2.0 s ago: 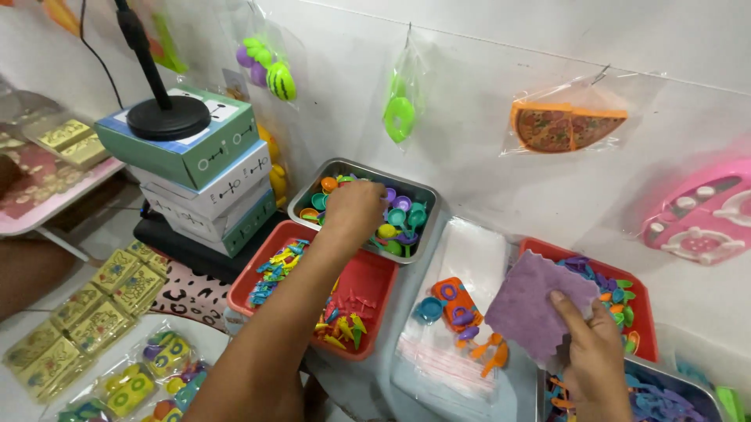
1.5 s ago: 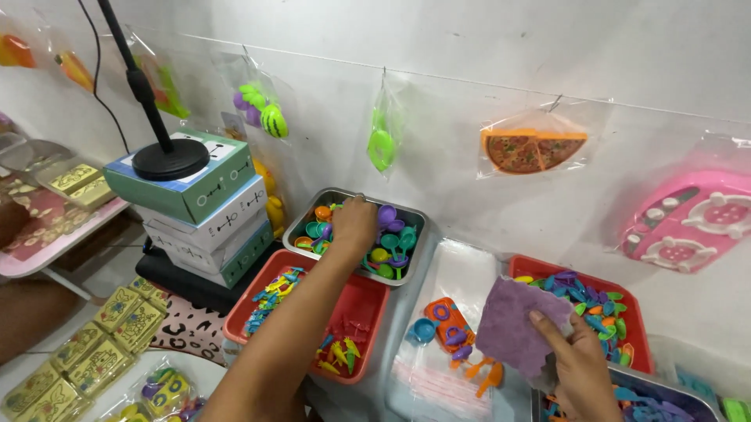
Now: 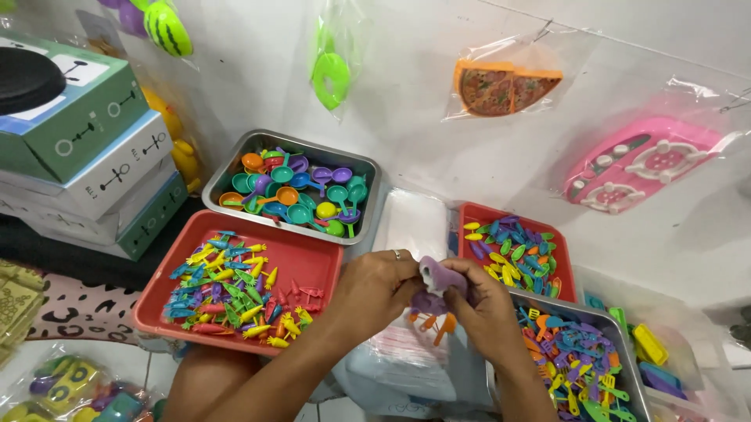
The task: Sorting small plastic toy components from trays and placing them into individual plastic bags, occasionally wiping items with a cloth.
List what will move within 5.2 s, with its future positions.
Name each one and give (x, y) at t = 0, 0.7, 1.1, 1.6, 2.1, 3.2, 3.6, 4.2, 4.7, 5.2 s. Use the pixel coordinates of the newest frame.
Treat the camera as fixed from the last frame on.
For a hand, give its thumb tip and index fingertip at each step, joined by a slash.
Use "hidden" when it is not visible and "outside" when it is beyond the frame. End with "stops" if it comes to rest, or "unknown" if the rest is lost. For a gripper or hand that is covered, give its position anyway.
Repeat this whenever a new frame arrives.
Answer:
purple cloth: (439, 285) (455, 250) (485, 250) (493, 252) (482, 249) (471, 247) (434, 282) (441, 298) (454, 275) (429, 281)
purple toy pan: hidden hidden (461, 263) (424, 265) stops
small blue toy vegetables: hidden hidden hidden hidden hidden (413, 254) (428, 259) (419, 271) (430, 264) (422, 250)
left hand: (416, 285)/(418, 286) (439, 284)/(443, 283) (422, 279)/(436, 272) (391, 277)/(399, 267) (211, 258)/(230, 239) (405, 265)/(408, 255) (430, 274)/(429, 264) (423, 281)/(426, 270) (428, 278)/(427, 264) (424, 268)/(418, 265)
right hand: (447, 298)/(439, 268) (452, 275)/(445, 260) (496, 261)/(482, 261) (495, 258)/(496, 244) (503, 246)/(494, 236) (512, 255)/(480, 236) (447, 276)/(445, 258) (444, 276)/(441, 283) (473, 262)/(460, 254) (446, 271)/(438, 257)

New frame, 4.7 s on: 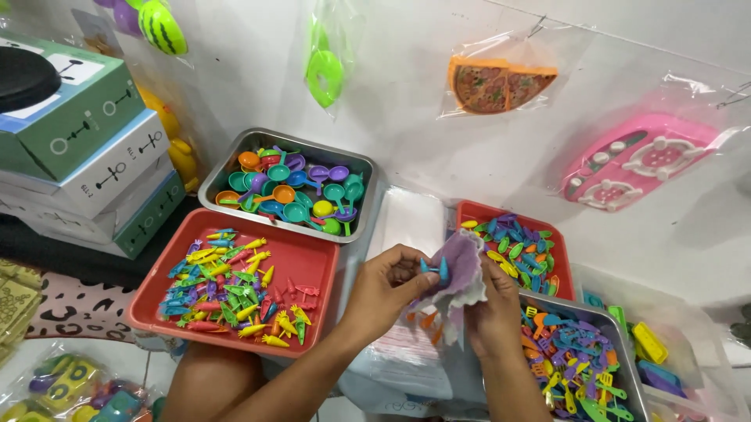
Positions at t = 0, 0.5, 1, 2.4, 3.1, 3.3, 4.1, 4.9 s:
purple cloth: (458, 279) (432, 286) (434, 295) (501, 268) (448, 308) (461, 305) (435, 215) (435, 215)
small blue toy vegetables: (434, 268) (426, 254) (438, 260) hidden hidden hidden (423, 301) hidden
small purple toy vegetable: (417, 304) (417, 304) (417, 304) (417, 304) (414, 287) (415, 283) hidden hidden
orange toy fork: (437, 312) (437, 312) (437, 312) (437, 312) (437, 312) (437, 312) (437, 312) (410, 284)
left hand: (432, 283)/(431, 268) (427, 272)/(421, 269) (428, 280)/(431, 269) (399, 287)/(402, 285) (438, 304)/(439, 288) (434, 306)/(433, 277) (387, 312)/(395, 295) (384, 332)/(393, 293)
right hand: (477, 266)/(464, 258) (450, 275)/(442, 261) (440, 287)/(443, 264) (555, 249)/(531, 243) (458, 297)/(454, 289) (479, 292)/(472, 279) (459, 261)/(456, 239) (420, 292)/(422, 283)

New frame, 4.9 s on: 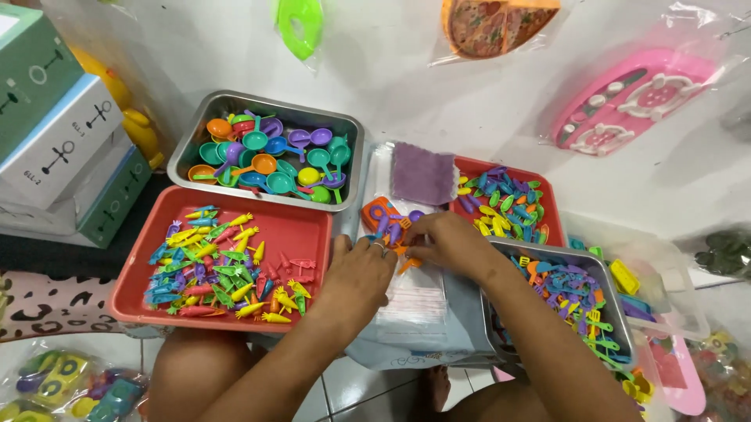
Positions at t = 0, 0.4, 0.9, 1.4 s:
orange toy fork: (401, 250) (412, 240) (401, 229) (401, 229)
left hand: (377, 300)/(384, 260) (384, 291)/(396, 282) (386, 296)/(401, 283) (395, 273)/(399, 269)
right hand: (411, 257)/(412, 248) (432, 245)/(428, 240) (420, 249)/(414, 239) (424, 299)/(421, 292)

